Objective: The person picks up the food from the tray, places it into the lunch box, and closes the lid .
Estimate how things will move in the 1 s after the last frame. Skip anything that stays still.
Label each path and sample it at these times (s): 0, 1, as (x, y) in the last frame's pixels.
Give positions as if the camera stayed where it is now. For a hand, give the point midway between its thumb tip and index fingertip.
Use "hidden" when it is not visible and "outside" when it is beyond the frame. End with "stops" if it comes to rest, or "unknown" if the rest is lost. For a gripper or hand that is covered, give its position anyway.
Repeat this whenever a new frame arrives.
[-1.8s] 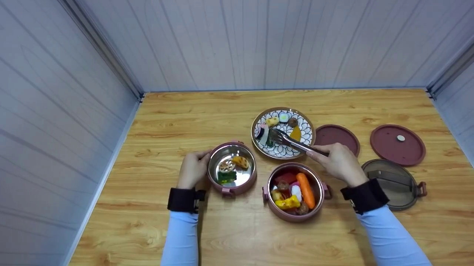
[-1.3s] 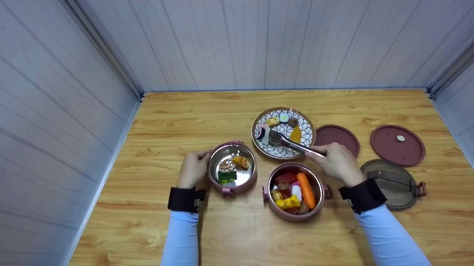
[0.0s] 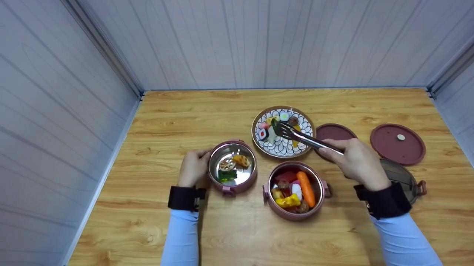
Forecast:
metal tongs: (307, 140) (256, 165)
dark green vegetable piece: (276, 126) (229, 178)
right hand: (317, 145) (270, 159)

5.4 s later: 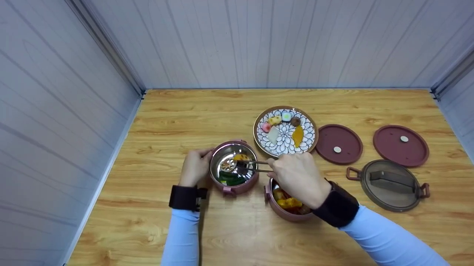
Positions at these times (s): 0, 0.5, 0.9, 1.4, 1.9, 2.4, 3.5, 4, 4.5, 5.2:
metal tongs: (258, 166) (273, 157) (317, 142) (313, 144) (313, 145) (313, 145) (308, 146) (257, 166) (251, 167) (303, 139)
flat orange food slice: (298, 136) (298, 136) (298, 136) (298, 136) (298, 136) (297, 136) (278, 131) (231, 163) (232, 168) (231, 167)
right hand: (270, 170) (285, 158) (328, 149) (326, 152) (325, 153) (324, 154) (317, 156) (271, 168) (260, 167) (315, 148)

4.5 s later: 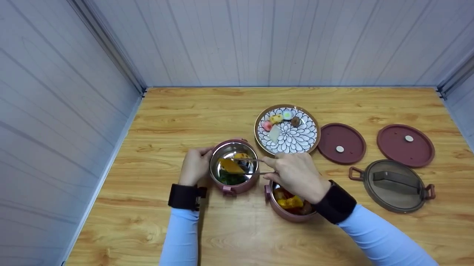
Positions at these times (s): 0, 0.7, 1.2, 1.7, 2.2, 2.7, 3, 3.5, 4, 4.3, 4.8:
metal tongs: (251, 166) (304, 138) (321, 130) (313, 132) (316, 135) (321, 133) (317, 133) (286, 156) (271, 170) (269, 168) (259, 161)
brown meatball: (295, 121) (295, 121) (295, 121) (295, 121) (299, 122) (300, 119) (290, 117) (253, 146) (244, 165) (243, 164) (246, 171)
right hand: (261, 166) (317, 147) (332, 140) (322, 143) (326, 144) (332, 142) (329, 143) (300, 161) (286, 174) (285, 171) (277, 161)

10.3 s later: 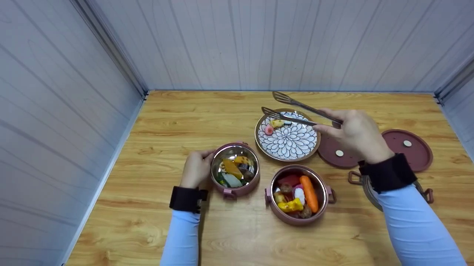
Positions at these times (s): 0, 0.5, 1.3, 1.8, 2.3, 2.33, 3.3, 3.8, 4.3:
metal tongs: (304, 114) (309, 119) (305, 120) (312, 121) (312, 126) (311, 127) (267, 157) (267, 154) (286, 131)
sushi roll with green center: (287, 120) (287, 120) (288, 119) (292, 121) (283, 121) (281, 123) (243, 157) (250, 162) (250, 162)
right hand: (314, 118) (319, 123) (317, 122) (323, 123) (326, 129) (325, 131) (280, 156) (280, 154) (296, 133)

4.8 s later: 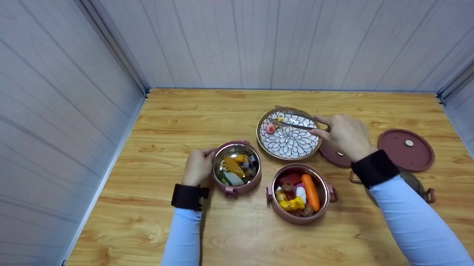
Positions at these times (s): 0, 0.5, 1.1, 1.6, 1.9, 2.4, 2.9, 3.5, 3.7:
metal tongs: (300, 121) (300, 122) (299, 128) (307, 132) (307, 137) (280, 157) (255, 162) (252, 159) (265, 142)
yellow spotted food piece: (279, 120) (279, 120) (280, 121) (286, 121) (282, 123) (249, 145) (227, 161) (221, 164) (221, 164)
right hand: (309, 124) (307, 125) (306, 132) (317, 138) (318, 144) (291, 162) (266, 161) (262, 156) (276, 142)

